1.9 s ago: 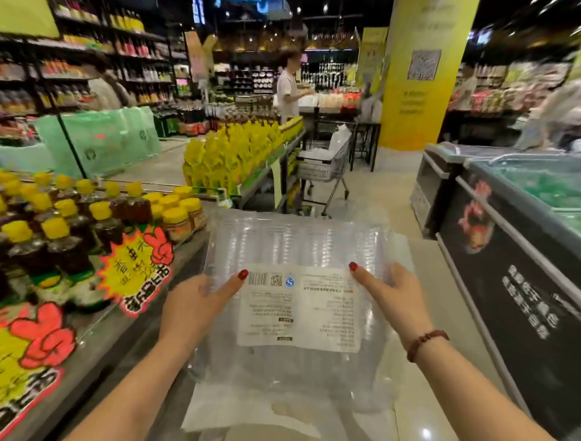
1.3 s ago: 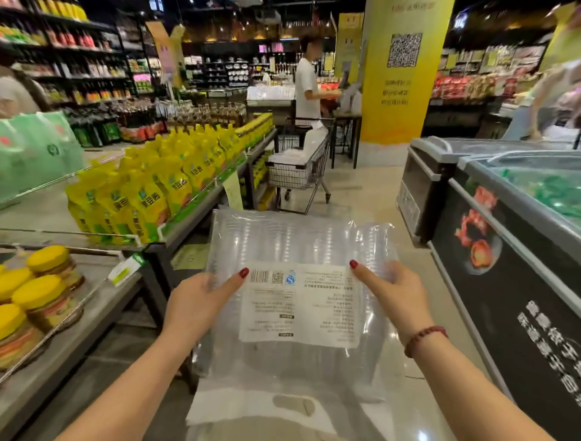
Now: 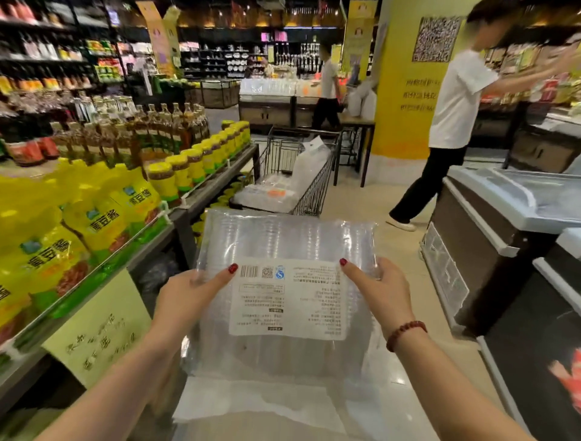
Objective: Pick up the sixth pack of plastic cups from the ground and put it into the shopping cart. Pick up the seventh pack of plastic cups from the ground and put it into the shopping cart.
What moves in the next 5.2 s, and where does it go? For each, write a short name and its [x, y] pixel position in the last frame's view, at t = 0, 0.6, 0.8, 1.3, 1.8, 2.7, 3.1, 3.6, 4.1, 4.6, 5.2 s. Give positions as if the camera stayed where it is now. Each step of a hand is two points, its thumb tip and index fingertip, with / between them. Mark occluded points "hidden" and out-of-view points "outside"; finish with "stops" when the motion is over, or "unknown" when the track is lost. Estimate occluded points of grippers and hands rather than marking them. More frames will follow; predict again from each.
clear pack of plastic cups: [283, 311] [268, 191] [267, 177] [272, 146] [269, 120] [281, 161] [284, 159] [292, 159] [292, 159] hidden hidden
left hand: [234, 263]/[208, 296] [243, 175]/[233, 193] [245, 164]/[240, 178] [253, 136]/[247, 148] [259, 106]/[250, 112] [273, 152]/[266, 157] [273, 152]/[270, 154] [300, 127]/[300, 124] [355, 140]/[361, 136] [416, 217]/[435, 214] outside
right hand: [341, 260]/[358, 263] [297, 176]/[308, 183] [292, 165]/[300, 170] [287, 135]/[296, 145] [289, 122]/[292, 126] [295, 157]/[304, 161] [300, 158]/[310, 160] [312, 131]/[319, 130] [366, 152]/[379, 150] [422, 235]/[445, 241] outside

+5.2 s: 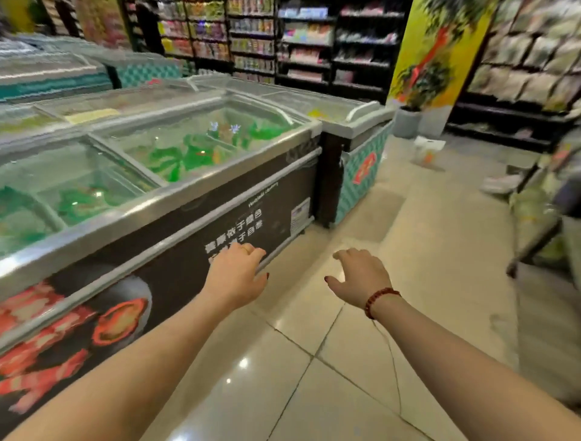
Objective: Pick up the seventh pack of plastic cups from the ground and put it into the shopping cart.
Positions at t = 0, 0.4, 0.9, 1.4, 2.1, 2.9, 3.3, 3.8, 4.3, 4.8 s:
left hand: [269, 271]/[264, 251] [350, 209]/[345, 199] [405, 147]/[400, 142] [419, 112]/[417, 108] [449, 98]/[446, 95] [444, 96]/[441, 95] [439, 101]/[436, 101] [426, 125]/[421, 127] [417, 149]/[411, 149] [417, 149]/[416, 152]
right hand: [324, 274]/[332, 254] [398, 225]/[407, 218] [437, 157]/[446, 153] [446, 118]/[453, 115] [470, 102]/[474, 101] [462, 102]/[464, 102] [459, 106]/[461, 107] [445, 129]/[446, 132] [434, 153]/[439, 158] [433, 156]/[435, 156]

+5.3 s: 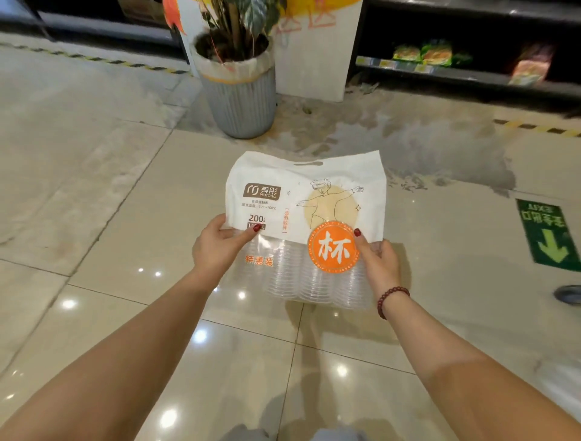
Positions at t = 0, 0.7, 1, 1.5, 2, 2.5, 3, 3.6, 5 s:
pack of plastic cups with white top and orange logo: [304, 232] outside hidden hidden hidden hidden hidden hidden hidden

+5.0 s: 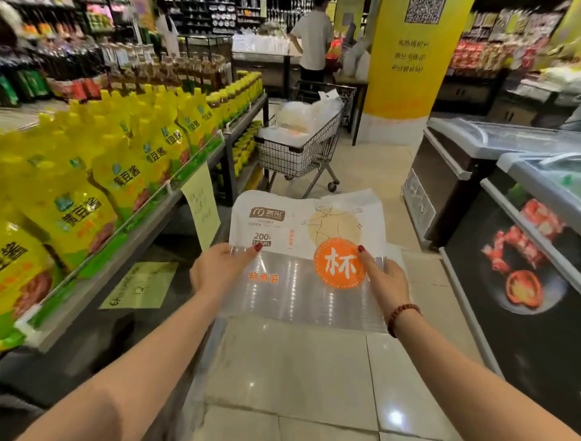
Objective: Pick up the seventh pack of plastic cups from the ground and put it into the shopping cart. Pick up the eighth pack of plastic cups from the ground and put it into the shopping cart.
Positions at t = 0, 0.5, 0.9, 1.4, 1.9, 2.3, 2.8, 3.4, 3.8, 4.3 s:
pack of plastic cups with white top and orange logo: [306, 259] [307, 169] [312, 137] [300, 113] [297, 98] [291, 99] [285, 104] [284, 104] [284, 104] hidden
left hand: [257, 241]/[245, 259] [276, 163]/[265, 180] [284, 135]/[278, 144] [279, 113]/[274, 122] [280, 94]/[272, 100] [277, 95]/[270, 97] [274, 101]/[269, 104] [278, 101]/[277, 98] [320, 101]/[325, 96] [374, 125]/[382, 123]
right hand: [359, 247]/[361, 261] [339, 168]/[340, 182] [335, 140]/[336, 152] [318, 119]/[320, 127] [310, 100]/[311, 112] [305, 104]/[306, 111] [299, 109]/[302, 118] [305, 106]/[313, 112] [328, 109]/[337, 109] [380, 129]/[391, 133]

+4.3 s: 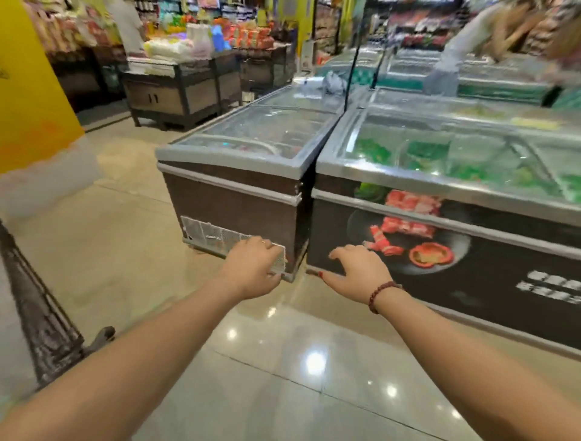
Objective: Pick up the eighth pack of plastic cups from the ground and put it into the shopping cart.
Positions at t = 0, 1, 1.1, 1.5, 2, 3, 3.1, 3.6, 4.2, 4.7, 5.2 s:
left hand: [285, 271]/[280, 251] outside outside outside outside unknown
right hand: [319, 271]/[329, 257] outside outside outside unknown

